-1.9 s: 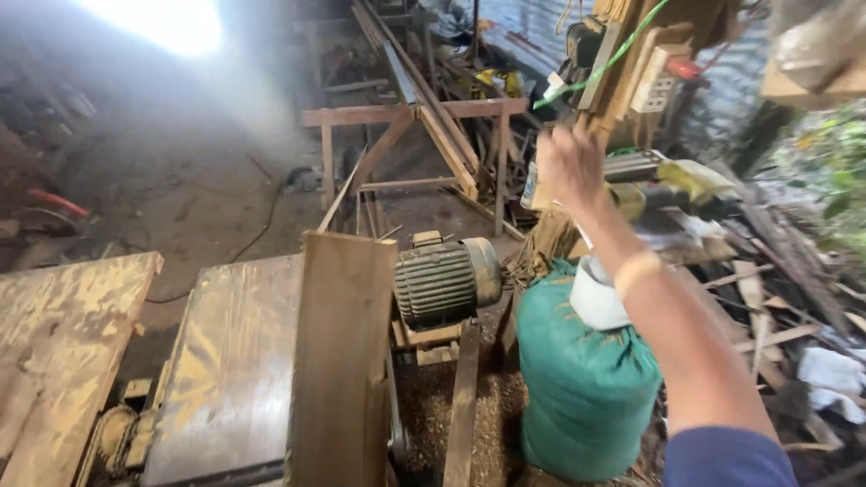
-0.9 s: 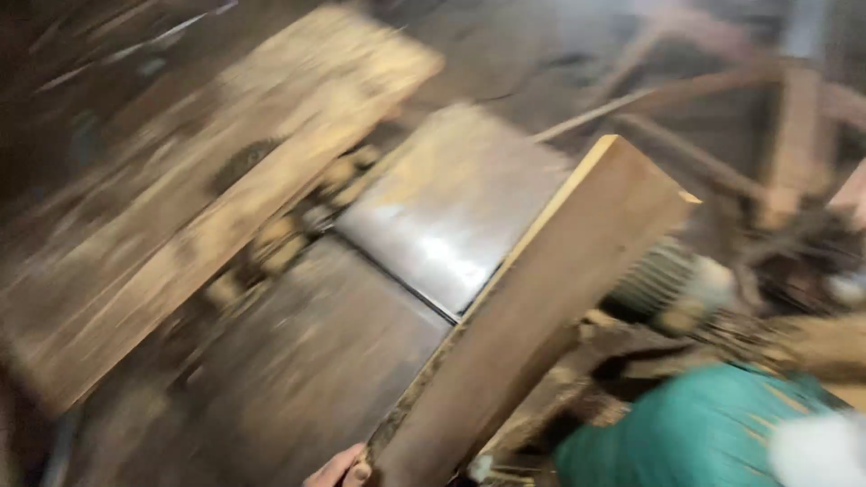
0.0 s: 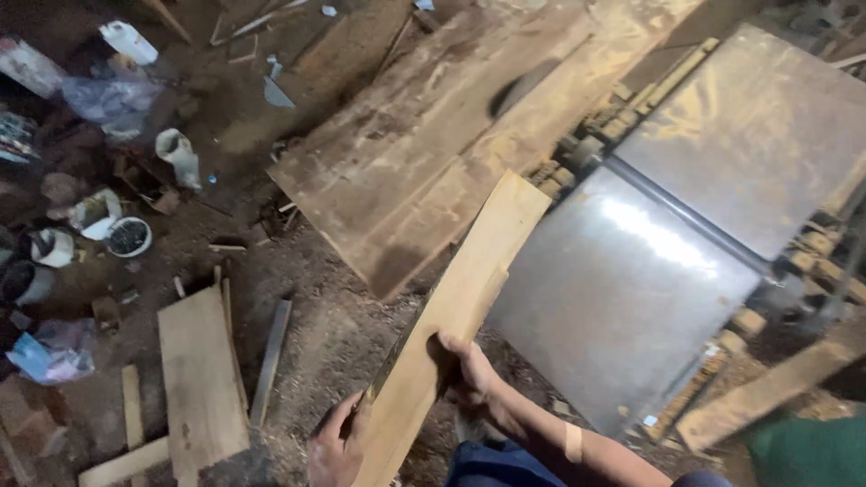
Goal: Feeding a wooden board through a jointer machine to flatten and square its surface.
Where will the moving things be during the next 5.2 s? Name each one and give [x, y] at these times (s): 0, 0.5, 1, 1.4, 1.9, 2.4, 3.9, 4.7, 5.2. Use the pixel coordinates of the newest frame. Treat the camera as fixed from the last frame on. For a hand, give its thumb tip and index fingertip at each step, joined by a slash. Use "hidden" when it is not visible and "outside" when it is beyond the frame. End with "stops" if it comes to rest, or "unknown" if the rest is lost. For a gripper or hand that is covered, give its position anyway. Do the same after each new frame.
long wooden board: [436, 338] [344, 262] [343, 253] [343, 264] [356, 258] [365, 250] [381, 235] [395, 226] [406, 212]
right hand: [440, 336]/[429, 335] [366, 226]/[363, 243] [367, 256]/[387, 242] [346, 258]/[371, 246] [360, 251]/[384, 240] [365, 247]/[388, 237] [377, 237]/[401, 227] [392, 229]/[414, 219] [403, 220]/[423, 208]

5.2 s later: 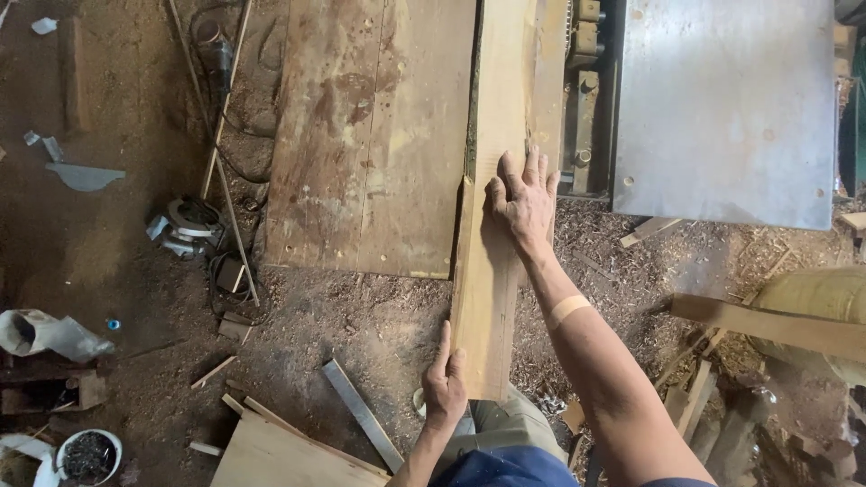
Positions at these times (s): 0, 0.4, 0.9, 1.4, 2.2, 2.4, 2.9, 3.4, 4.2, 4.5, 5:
long wooden board: [495, 169] [498, 143] [496, 126] [499, 110] [503, 69] [503, 53] [505, 16] [505, 14] outside outside outside
left hand: [457, 352]/[445, 325] [458, 329]/[446, 303] [463, 306]/[447, 282] [461, 288]/[449, 263] [466, 244]/[459, 214] [467, 223]/[462, 194] [471, 192]/[465, 168] [467, 187]/[464, 166] [475, 155]/[472, 135] [474, 141]/[473, 121] [477, 125]/[474, 104]
right hand: [493, 182]/[504, 152] [495, 160]/[506, 130] [496, 141]/[507, 112] [502, 126]/[506, 98] [506, 80]/[509, 54] [508, 65]/[510, 38] [511, 33]/[515, 12] [490, 154]/[504, 126] [494, 130]/[506, 101] [493, 116]/[505, 86] [495, 101]/[507, 72]

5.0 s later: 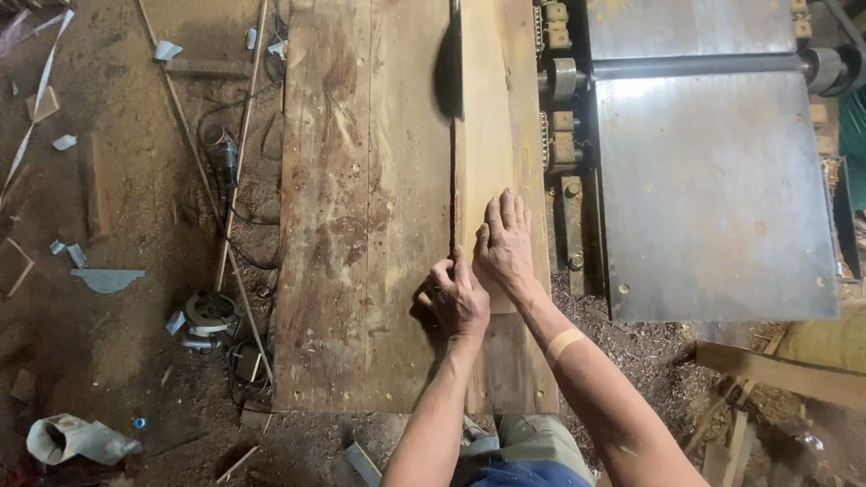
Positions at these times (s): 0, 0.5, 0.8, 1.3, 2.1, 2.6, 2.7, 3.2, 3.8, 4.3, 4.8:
long wooden board: [486, 115] [485, 107] [485, 98] [486, 86] [485, 74] [483, 62] [483, 59] [483, 43] [484, 30] [483, 16] outside
left hand: [466, 267]/[461, 249] [466, 250]/[460, 232] [464, 273]/[463, 249] [465, 261]/[460, 237] [460, 246]/[457, 220] [456, 222]/[458, 208] [457, 218]/[458, 205] [455, 199]/[456, 186] [454, 181]/[454, 169] [453, 162]/[454, 152] [452, 133]/[454, 120]
right hand: [482, 229]/[491, 201] [483, 211]/[491, 182] [481, 196]/[489, 168] [481, 176]/[490, 149] [484, 191]/[489, 167] [483, 172]/[487, 148] [484, 168]/[487, 145] [481, 149]/[486, 126] [480, 130]/[485, 107] [480, 115]/[485, 93] [478, 87]/[483, 65]

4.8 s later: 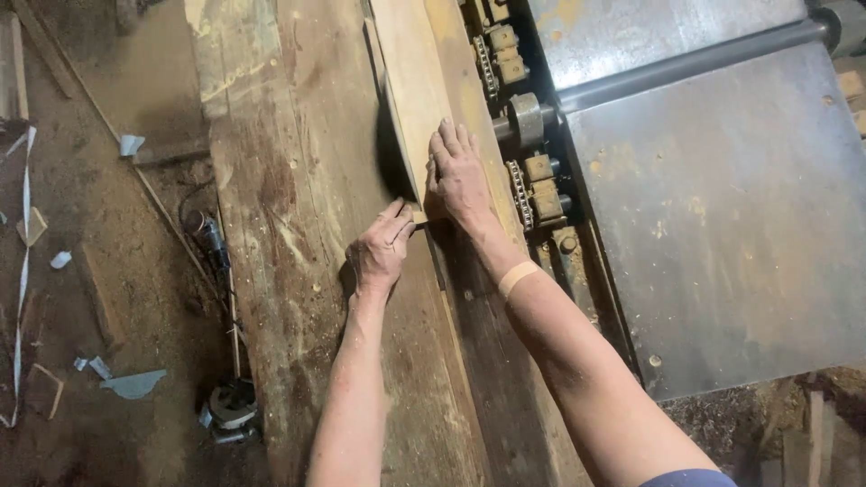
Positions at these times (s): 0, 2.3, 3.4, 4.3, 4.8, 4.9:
long wooden board: [410, 57] outside outside outside outside outside
right hand: [432, 161]/[432, 135] outside outside outside outside outside

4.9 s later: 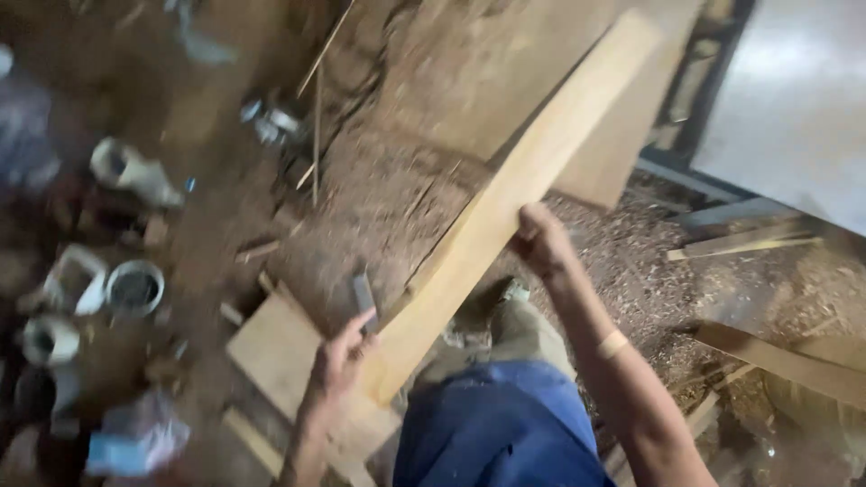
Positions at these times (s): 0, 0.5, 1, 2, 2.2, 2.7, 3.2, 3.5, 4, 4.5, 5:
long wooden board: [501, 216] [537, 188] [566, 162] [573, 140] [575, 139] [577, 134] [577, 127] [579, 119] [580, 111] [586, 95] [593, 76]
left hand: [374, 338]/[372, 310] [453, 328]/[450, 307] [493, 310]/[490, 288] [501, 294]/[497, 271] [502, 291]/[498, 268] [503, 290]/[499, 266] [503, 283]/[500, 260] [503, 276]/[500, 254] [502, 268]/[500, 246] [506, 253]/[504, 232] [513, 234]/[510, 212]
right hand: [520, 226]/[522, 213] [546, 180]/[563, 148] [577, 138]/[605, 116] [580, 125]/[609, 102] [580, 124]/[609, 101] [582, 119]/[611, 98] [583, 114]/[612, 93] [585, 108]/[613, 88] [583, 105]/[612, 84] [590, 90]/[617, 69] [599, 74]/[623, 52]

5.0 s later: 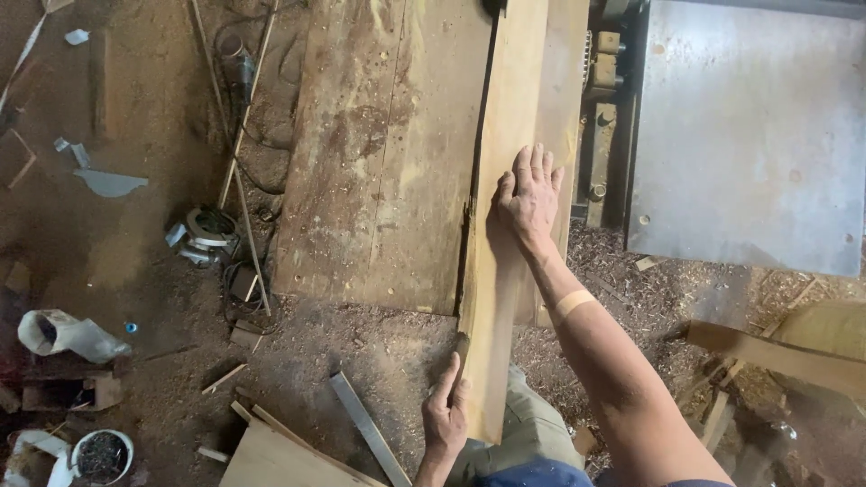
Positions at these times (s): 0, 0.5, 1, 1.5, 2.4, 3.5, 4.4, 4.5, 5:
long wooden board: [501, 187] [500, 170] [505, 149] [509, 126] [517, 90] [518, 32] [527, 40] [525, 37] [528, 21]
left hand: [465, 382]/[455, 356] [465, 361]/[456, 338] [466, 340]/[457, 319] [471, 315]/[463, 297] [478, 271]/[470, 256] [482, 205]/[482, 189] [489, 195]/[496, 179] [488, 191]/[495, 175] [496, 163]/[496, 154]
right hand: [508, 176]/[525, 147] [509, 159]/[525, 131] [511, 141]/[528, 112] [513, 123]/[530, 95] [520, 83]/[535, 58] [527, 22]/[536, 2] [505, 160]/[517, 127] [505, 153]/[516, 123] [509, 130]/[520, 99]

